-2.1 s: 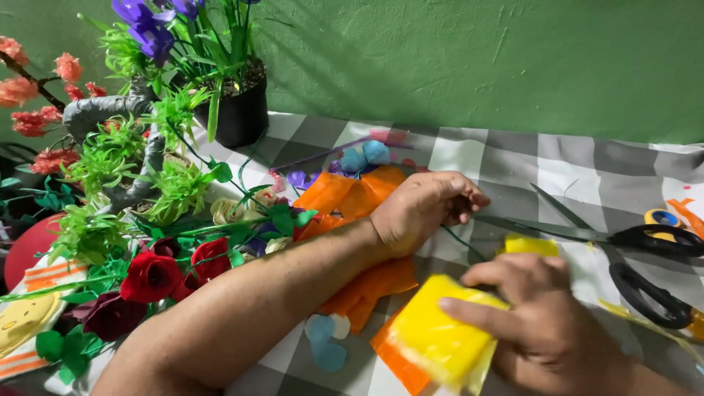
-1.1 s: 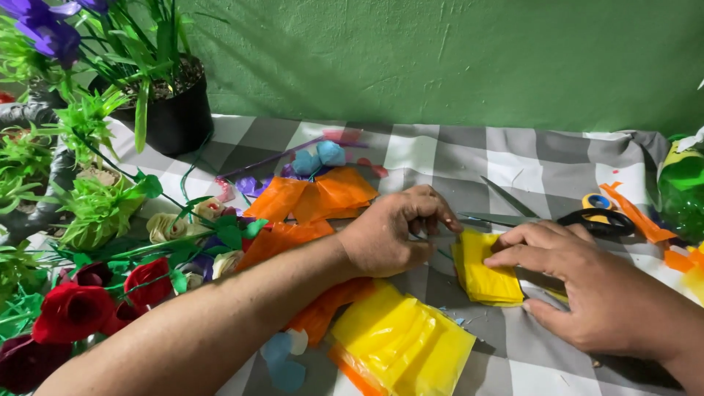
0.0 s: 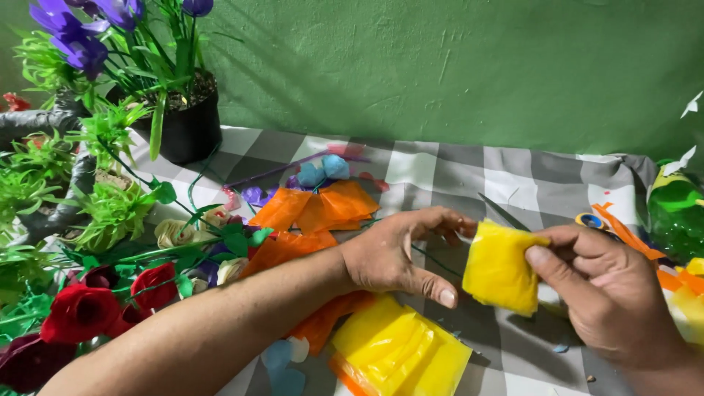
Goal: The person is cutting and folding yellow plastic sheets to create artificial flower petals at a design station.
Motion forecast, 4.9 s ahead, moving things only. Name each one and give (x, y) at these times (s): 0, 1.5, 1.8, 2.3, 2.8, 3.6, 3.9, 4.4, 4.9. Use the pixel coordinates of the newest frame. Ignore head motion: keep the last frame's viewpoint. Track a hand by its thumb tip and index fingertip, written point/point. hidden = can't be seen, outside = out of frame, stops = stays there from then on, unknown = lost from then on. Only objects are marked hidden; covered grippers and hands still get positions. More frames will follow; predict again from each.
small stack of yellow plastic squares: (503, 267) (435, 238) (426, 229) (429, 217) (432, 205) (507, 255) (483, 282) (484, 286) (478, 283)
large black-handled scissors: (500, 211) (500, 211) (550, 248) (554, 253) (564, 246) (546, 248) stops
left hand: (449, 298)/(471, 232) (421, 234)/(438, 226) (416, 227)/(433, 225) (417, 216)/(433, 216) (418, 205)/(434, 203) (467, 310)/(473, 247) (459, 267)/(469, 252) (463, 265)/(468, 254) (466, 271)/(473, 260)
right hand: (536, 257)/(522, 243) (498, 292)/(489, 289) (565, 276)/(561, 247) (569, 290)/(564, 252) (592, 270)/(581, 229) (525, 276)/(538, 267) (501, 302)/(503, 286) (526, 292)/(478, 267) (527, 282)/(501, 283)

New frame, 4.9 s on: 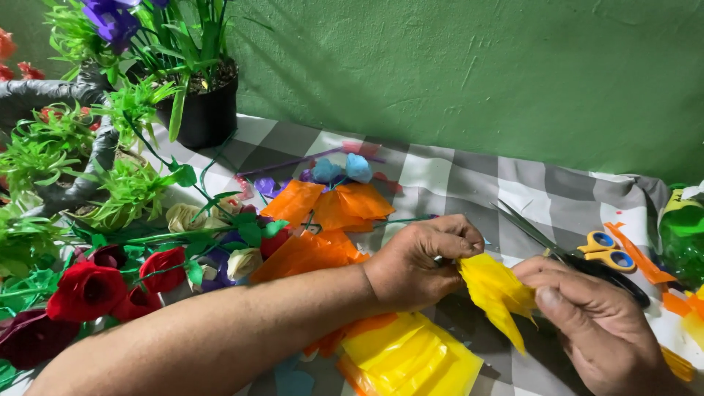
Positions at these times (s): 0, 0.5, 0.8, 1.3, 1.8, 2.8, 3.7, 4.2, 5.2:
small stack of yellow plastic squares: (497, 293) (502, 277) (533, 269) (503, 286) (510, 293) (384, 365) (302, 297) stops
left hand: (485, 279)/(494, 269) (484, 285)/(485, 274) (480, 296)/(487, 278) (490, 321)/(497, 298) (469, 238)/(475, 266) (374, 103)/(426, 159) unknown
right hand: (546, 295)/(518, 294) (512, 304)/(508, 293) (554, 282)/(531, 258) (529, 280)/(491, 269) (527, 285)/(485, 266) outside/(366, 367) (392, 355)/(376, 285) (334, 312)/(327, 276) outside/(443, 341)

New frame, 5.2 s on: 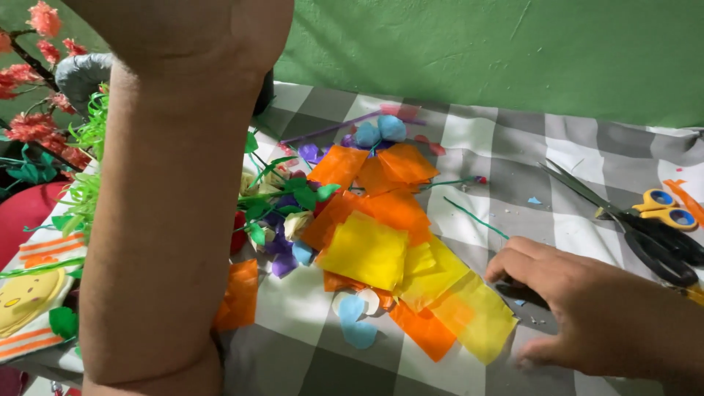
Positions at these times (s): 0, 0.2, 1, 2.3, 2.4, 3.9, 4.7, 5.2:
loose pile of yellow plastic sheets: (431, 275) (431, 275) (431, 275) (431, 275) (431, 275) (449, 299) (452, 280) (452, 280)
thin yellow plastic petal sheets: (476, 316) (481, 322) (489, 300) (512, 171) (508, 171) (501, 166) (533, 194) (509, 179)
left hand: outside/(417, 11) outside/(439, 3) (515, 187)/(526, 211) (501, 178)/(493, 191) (498, 175)/(491, 188) (492, 171)/(486, 182) (495, 182)/(496, 192) (497, 170)/(509, 166)
right hand: (529, 360)/(490, 294) (519, 350)/(475, 311) (494, 299)/(501, 295) (533, 247)/(531, 241) (510, 266)/(508, 252) (506, 250)/(492, 251) (590, 208)/(577, 206) (653, 182)/(647, 183)

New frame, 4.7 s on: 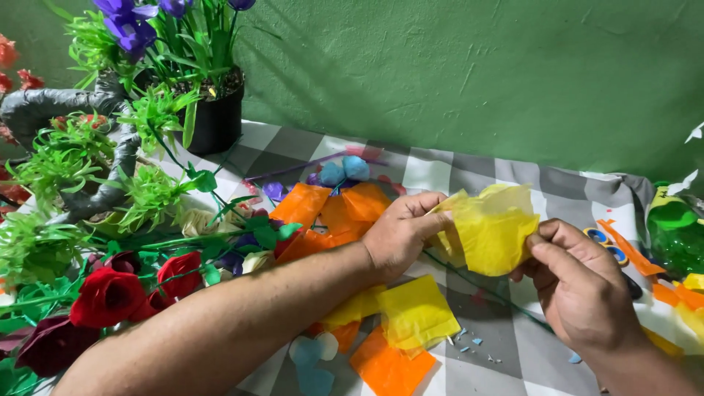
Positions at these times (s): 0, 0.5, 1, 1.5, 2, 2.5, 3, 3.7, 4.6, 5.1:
thin yellow plastic petal sheets: (486, 229) (465, 216) (474, 248) (473, 254) (475, 246) (486, 241) (486, 246) (489, 244) (489, 269) (483, 256)
left hand: (454, 218)/(455, 227) (455, 207)/(466, 202) (460, 226)/(472, 239) (475, 232)/(474, 250) (470, 236)/(474, 235) (475, 244)/(484, 233) (481, 261)/(487, 244) (482, 258)/(491, 242) (460, 241)/(478, 255) (480, 254)/(480, 231)
right hand: (538, 242)/(527, 240) (587, 219)/(582, 219) (515, 249)/(503, 254) (511, 247)/(509, 268) (512, 245)/(506, 225) (502, 247)/(487, 240) (501, 243)/(479, 232) (500, 250)/(490, 239) (531, 269)/(508, 267) (536, 237)/(501, 220)

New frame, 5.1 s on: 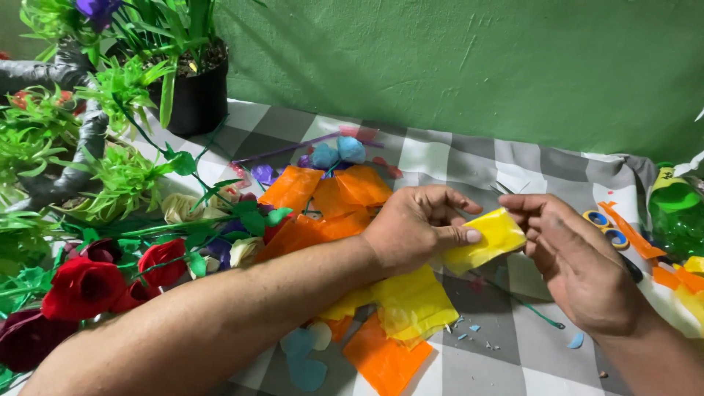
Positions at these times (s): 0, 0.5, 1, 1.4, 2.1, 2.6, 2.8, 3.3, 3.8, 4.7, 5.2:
loose pile of yellow plastic sheets: (415, 304) (415, 304) (415, 308) (378, 312) stops
thin yellow plastic petal sheets: (483, 240) (487, 235) (462, 203) (464, 204) (489, 234) (486, 252) (484, 252) (491, 239) (492, 242) (488, 246) (492, 253)
left hand: (480, 238)/(480, 214) (481, 237)/(477, 239) (459, 202)/(457, 204) (462, 206)/(457, 207) (477, 232)/(476, 225) (469, 234)/(477, 232) (473, 233)/(477, 236) (480, 238)/(475, 222) (479, 248)/(477, 235) (467, 233)/(473, 232) (478, 247)/(475, 239)
right hand: (540, 220)/(502, 202) (497, 244)/(484, 234) (435, 346)/(415, 283) (436, 323)/(425, 280) (495, 237)/(493, 239) (513, 252)/(496, 250) (514, 255)/(493, 257) (488, 252)/(483, 224) (492, 247)/(489, 234) (503, 251)/(496, 248) (502, 257)/(499, 256)

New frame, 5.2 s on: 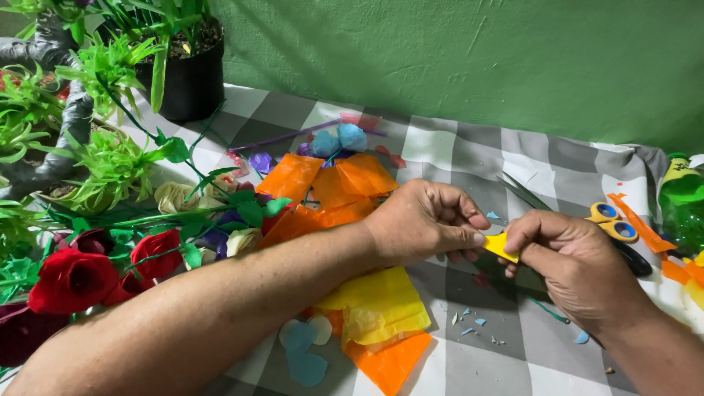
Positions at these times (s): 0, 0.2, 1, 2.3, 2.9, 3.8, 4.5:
large black-handled scissors: (631, 260) (631, 260) (631, 260) (575, 236) (561, 204) (478, 220) (477, 210)
thin yellow plastic petal sheets: (500, 245) (506, 234) (507, 239) (446, 159) (432, 148) (437, 153) (443, 155)
left hand: (486, 239)/(483, 230) (486, 232)/(484, 225) (493, 251)/(488, 247) (448, 177)/(436, 179) (441, 163)/(431, 165) (444, 169)/(435, 172) (450, 175)/(446, 180)
right hand: (510, 249)/(507, 249) (518, 235)/(500, 213) (507, 253)/(506, 209) (594, 268)/(590, 237) (556, 248)/(548, 192) (463, 269)/(488, 217) (458, 260)/(490, 210)

